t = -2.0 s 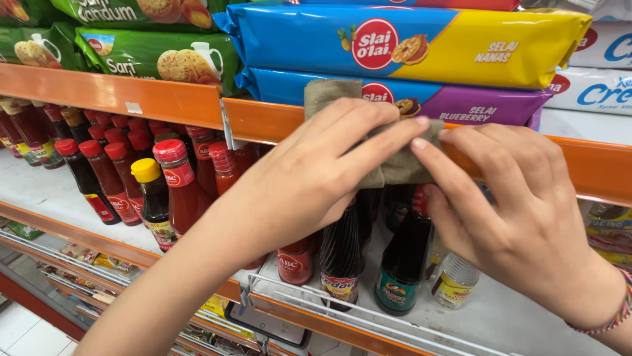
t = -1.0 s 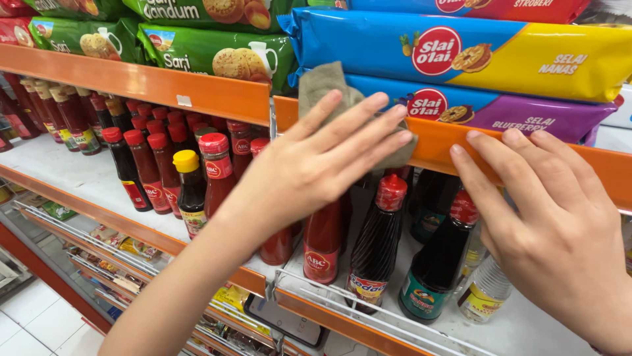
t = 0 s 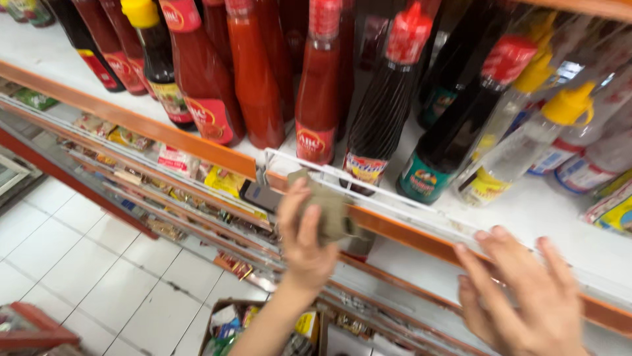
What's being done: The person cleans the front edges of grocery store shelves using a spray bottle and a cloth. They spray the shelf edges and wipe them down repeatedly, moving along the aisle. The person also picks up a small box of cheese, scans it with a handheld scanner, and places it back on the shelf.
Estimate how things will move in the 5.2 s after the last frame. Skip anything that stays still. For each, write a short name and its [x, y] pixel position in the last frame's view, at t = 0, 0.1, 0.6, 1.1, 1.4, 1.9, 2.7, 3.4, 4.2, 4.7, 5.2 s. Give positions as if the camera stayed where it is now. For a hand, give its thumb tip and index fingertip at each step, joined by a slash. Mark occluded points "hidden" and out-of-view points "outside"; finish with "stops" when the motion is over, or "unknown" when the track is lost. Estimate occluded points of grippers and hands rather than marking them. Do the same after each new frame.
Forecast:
olive green cloth: [322, 208] [368, 217] [343, 223] [348, 227] [388, 247] [333, 234] [392, 242] [486, 290] outside outside outside
left hand: [337, 218]/[323, 202] [386, 232]/[376, 216] [345, 233]/[348, 214] [354, 239]/[362, 222] [383, 255]/[399, 251] [356, 261]/[344, 237] [397, 252]/[411, 241] [488, 296]/[525, 301] outside outside outside
right hand: [472, 277]/[466, 246] [441, 285]/[439, 253] [415, 265]/[420, 232] [424, 272]/[433, 254] [423, 271]/[435, 271] [416, 272]/[434, 266] [415, 281]/[455, 253] outside/[565, 336] outside outside outside

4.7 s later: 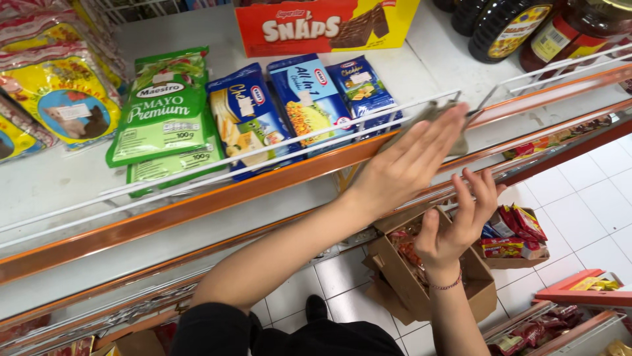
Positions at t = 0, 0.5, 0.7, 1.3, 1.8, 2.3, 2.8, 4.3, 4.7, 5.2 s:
olive green cloth: [434, 133] [377, 152] [319, 172] [355, 167] [459, 148] [347, 165] [95, 236] outside outside outside
left hand: [439, 147]/[457, 111] [377, 168]/[395, 135] [323, 176]/[337, 152] [347, 174]/[360, 157] [459, 158]/[474, 124] [345, 195]/[366, 165] [95, 253]/[102, 237] outside outside outside
right hand: [431, 206]/[456, 175] [442, 164]/[461, 130] [418, 149]/[437, 116] [412, 134]/[433, 138] [465, 155]/[502, 139] [429, 183]/[447, 155] [286, 208]/[273, 194] outside outside outside

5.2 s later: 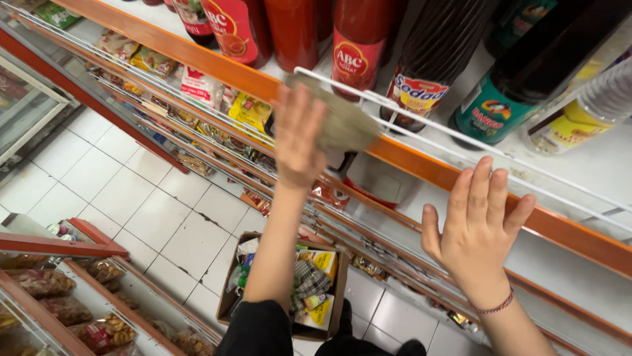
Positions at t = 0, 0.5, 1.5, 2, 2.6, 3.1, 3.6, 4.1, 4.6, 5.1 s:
olive green cloth: [334, 119] [315, 179] [405, 222] [462, 245] [621, 322] outside outside outside outside outside
left hand: [311, 129]/[320, 94] [327, 188]/[302, 164] [399, 228]/[415, 214] [457, 253]/[482, 253] [616, 340]/outside outside outside outside outside outside
right hand: [430, 209]/[470, 167] [451, 244]/[484, 218] [468, 266]/[494, 239] [517, 301]/[553, 276] outside outside outside outside outside outside

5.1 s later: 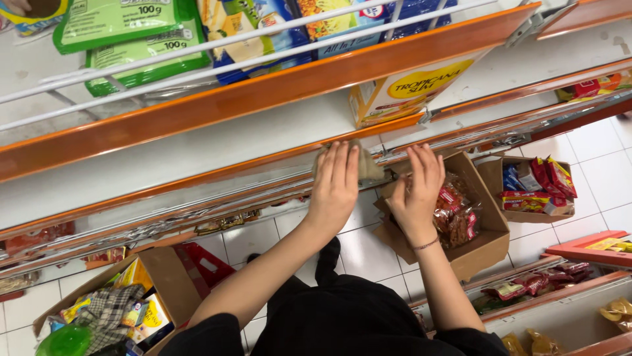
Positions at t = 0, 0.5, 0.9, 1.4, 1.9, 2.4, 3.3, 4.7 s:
olive green cloth: [352, 164] [394, 143] [290, 169] [46, 233] outside outside outside [18, 348]
green spray bottle: [65, 341] [65, 341] [65, 341] [65, 341] [65, 341] [65, 341] [65, 341] outside
left hand: [349, 175]/[351, 147] [406, 157]/[411, 127] [311, 187]/[323, 160] [151, 224]/[153, 201] [2, 263]/outside outside [21, 282]/outside outside
right hand: [406, 178]/[409, 149] [410, 181]/[425, 153] [347, 188]/[348, 163] [200, 213]/[180, 198] [62, 249]/[26, 239] [6, 267]/outside [6, 289]/outside [69, 316]/[57, 304]

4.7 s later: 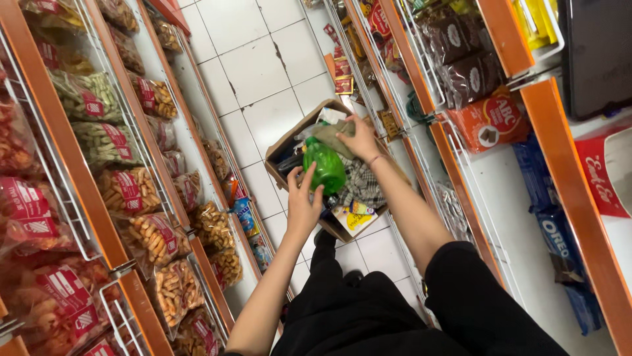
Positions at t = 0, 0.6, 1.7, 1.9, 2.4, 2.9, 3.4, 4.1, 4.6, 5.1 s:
checkered cloth: [359, 182] [356, 184] [384, 224] [413, 250] outside outside outside hidden hidden hidden
green spray bottle: [324, 166] [325, 166] [338, 176] [338, 176] [338, 176] [338, 176] [338, 176] hidden hidden hidden
left hand: [321, 188]/[314, 164] [333, 188]/[325, 163] [367, 220]/[364, 185] [389, 249]/[393, 204] outside outside outside unknown
right hand: [337, 135]/[346, 119] [354, 160]/[363, 145] [385, 245]/[398, 214] [408, 292]/[433, 240] outside outside outside unknown

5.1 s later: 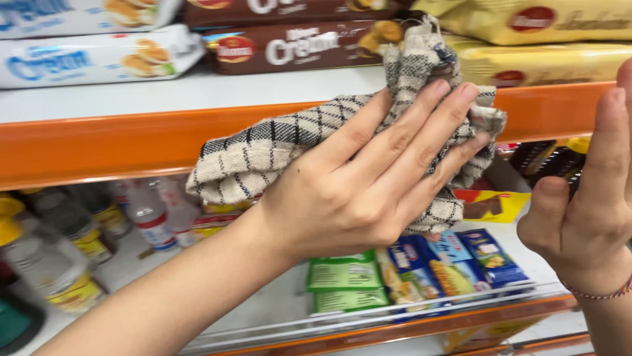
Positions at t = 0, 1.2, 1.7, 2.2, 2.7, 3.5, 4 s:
checkered cloth: [380, 138] [406, 128] [346, 122] [393, 153] [591, 143] outside outside
left hand: [429, 171]/[476, 119] [452, 144]/[492, 100] [366, 185]/[424, 53] [418, 201]/[476, 89] [623, 142]/outside outside outside
right hand: [561, 170]/[621, 93] [608, 144]/outside [584, 143]/outside [582, 148]/outside outside outside outside

